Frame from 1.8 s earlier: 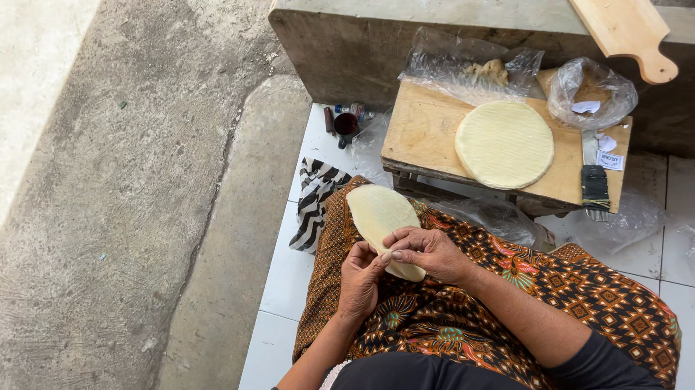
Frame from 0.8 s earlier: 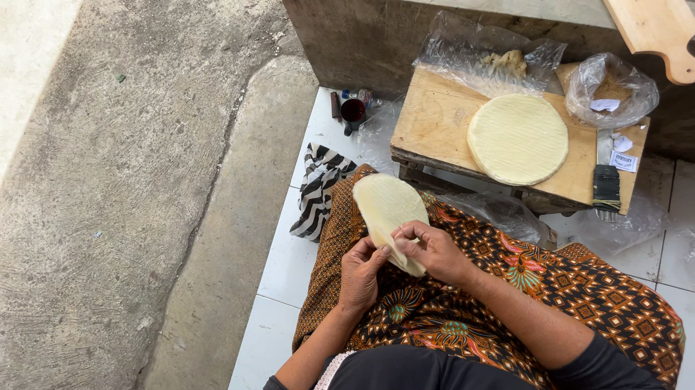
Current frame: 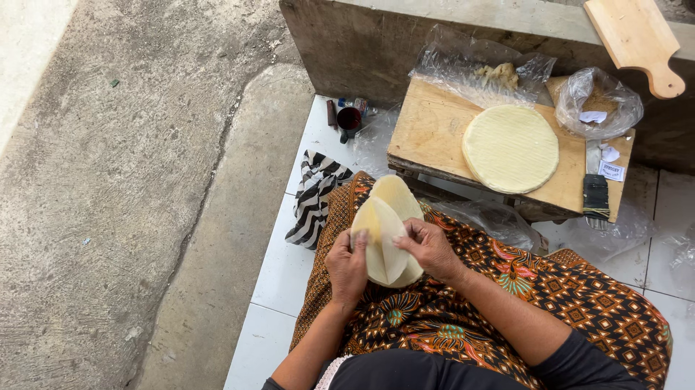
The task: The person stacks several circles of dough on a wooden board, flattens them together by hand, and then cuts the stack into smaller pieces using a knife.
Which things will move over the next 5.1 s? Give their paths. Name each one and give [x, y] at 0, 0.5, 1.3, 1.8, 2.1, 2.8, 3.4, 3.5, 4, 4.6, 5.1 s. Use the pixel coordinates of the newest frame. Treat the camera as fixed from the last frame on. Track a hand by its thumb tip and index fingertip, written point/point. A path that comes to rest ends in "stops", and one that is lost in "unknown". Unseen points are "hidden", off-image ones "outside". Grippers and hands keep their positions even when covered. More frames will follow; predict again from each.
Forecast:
thin round dough sheet: [375, 233] [365, 227] [362, 239] stops
thin round dough sheet: [397, 241] [427, 209] [511, 171] [536, 167] [536, 155] [571, 97] [526, 125] [539, 123] [508, 147] [512, 140] [517, 131]
left hand: [364, 236]/[365, 235] [321, 232]/[327, 228] [323, 240]/[329, 236] [325, 239]/[330, 240] [324, 240]/[330, 239] [324, 242]/[330, 240] [328, 241]/[335, 243] [328, 241]/[335, 244] [329, 241]/[337, 242] [329, 239]/[335, 237] [329, 238]/[336, 236]
right hand: [398, 239]/[400, 242] [465, 194]/[464, 195] [534, 141]/[537, 135] [562, 132]/[557, 131] [545, 118]/[550, 114] [594, 68]/[597, 68] [531, 134]/[531, 135] [561, 104]/[562, 103] [494, 178]/[495, 173] [532, 127]/[531, 125] [545, 104]/[551, 101]

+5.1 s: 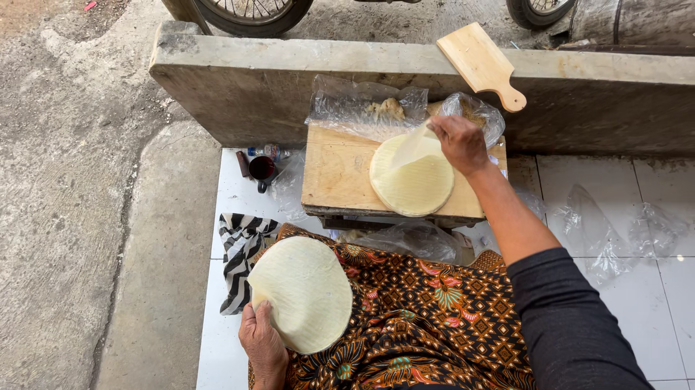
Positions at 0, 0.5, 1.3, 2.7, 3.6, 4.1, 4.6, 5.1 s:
thin round dough sheet: [301, 294] [302, 294] [303, 295] [304, 295] [310, 290] [324, 279] [317, 286] [322, 295]
thin round dough sheet: [415, 155] [422, 101] [443, 145] [415, 173] hidden hidden hidden hidden
left hand: [264, 303]/[270, 298] [264, 304]/[269, 297] [265, 305]/[271, 299] [266, 305]/[273, 302] [300, 304]/[303, 296] [323, 296]/[329, 288] [309, 302]/[315, 296] [299, 296]/[297, 286]
right hand: [431, 128]/[435, 124] [430, 109]/[427, 104] [443, 110]/[446, 108] [400, 204]/[398, 195] [321, 328]/[329, 300] [339, 310]/[336, 285] [338, 299]/[329, 287] [358, 264]/[347, 267]

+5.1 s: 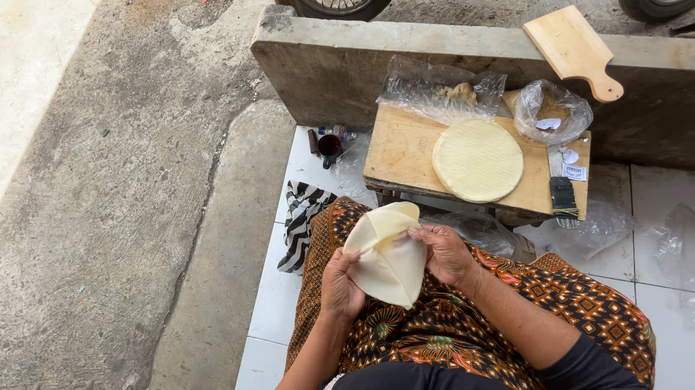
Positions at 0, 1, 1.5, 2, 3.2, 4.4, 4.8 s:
thin round dough sheet: [376, 255] [353, 255] [354, 247] [348, 248] [350, 244] [489, 172] [506, 127]
thin round dough sheet: [400, 251] [407, 240] [422, 215] [493, 118] [477, 159] hidden hidden
left hand: [355, 251]/[354, 244] [311, 239]/[321, 241] [303, 243]/[316, 246] [307, 242]/[317, 240] [317, 239]/[324, 238] [485, 175]/[495, 168] [494, 120]/[490, 119]
right hand: [414, 232]/[402, 234] [431, 209]/[427, 212] [460, 186]/[457, 189] [509, 96]/[514, 93] [456, 200]/[461, 179] [509, 182]/[501, 157] [521, 127]/[526, 117]

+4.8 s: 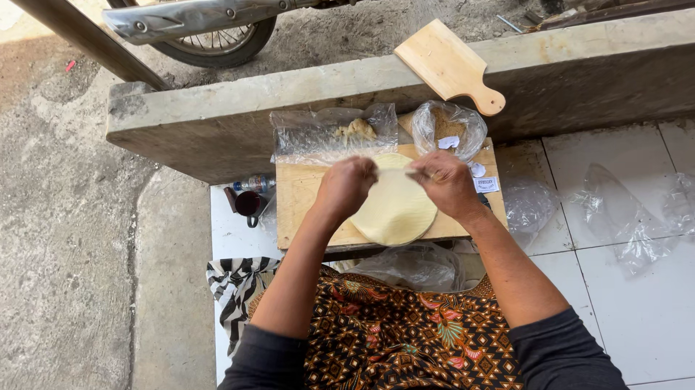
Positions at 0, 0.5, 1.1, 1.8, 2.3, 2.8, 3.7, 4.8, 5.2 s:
thin round dough sheet: [392, 179] [387, 189] [390, 199] hidden hidden hidden hidden hidden hidden
left hand: [378, 174]/[374, 173] [374, 219]/[380, 217] [376, 241]/[380, 238] [374, 210]/[355, 189] [375, 210]/[355, 187] [372, 199]/[351, 184] [368, 200]/[353, 193] [399, 205]/[387, 179] unknown
right hand: [407, 176]/[408, 166] [415, 214]/[408, 209] [418, 237]/[409, 226] [406, 233]/[410, 202] [384, 194]/[391, 168] [425, 192]/[443, 179] [424, 193]/[442, 185] [403, 155]/[409, 142] [396, 118]/[398, 117]

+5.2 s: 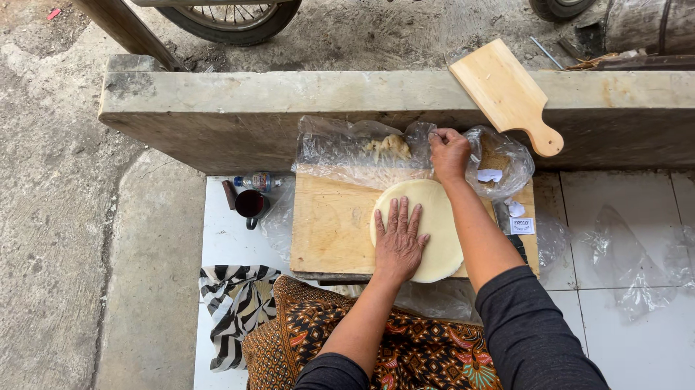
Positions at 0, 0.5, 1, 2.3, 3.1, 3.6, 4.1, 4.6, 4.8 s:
knife with black handle: [508, 233] [508, 233] [502, 224] [453, 236] [440, 235] [452, 226] [410, 231] [403, 223] [402, 223]
right hand: [431, 137]/[434, 136] [446, 142]/[456, 127] [475, 238]/[484, 217] [454, 268]/[468, 250] [445, 270]/[455, 244] [459, 261]/[466, 230] [421, 270]/[423, 240] [422, 266]/[417, 232] [424, 266]/[417, 232]

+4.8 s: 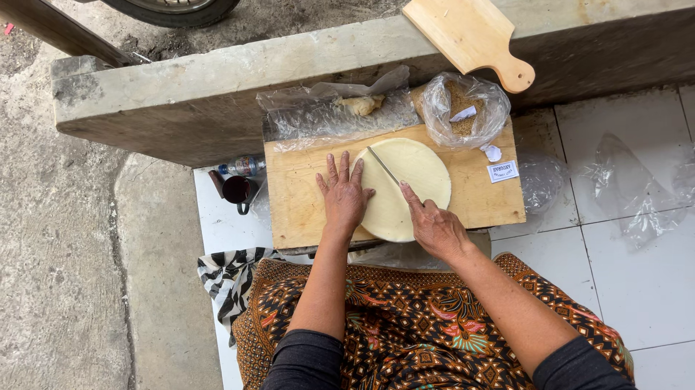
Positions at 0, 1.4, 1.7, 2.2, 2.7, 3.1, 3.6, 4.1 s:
left hand: [373, 191]/[359, 162] [374, 192]/[383, 152] [375, 187]/[383, 151] [373, 168]/[375, 151] [373, 174]/[378, 146] [375, 156]/[374, 144] [374, 155]/[370, 147] [372, 157]/[367, 144]

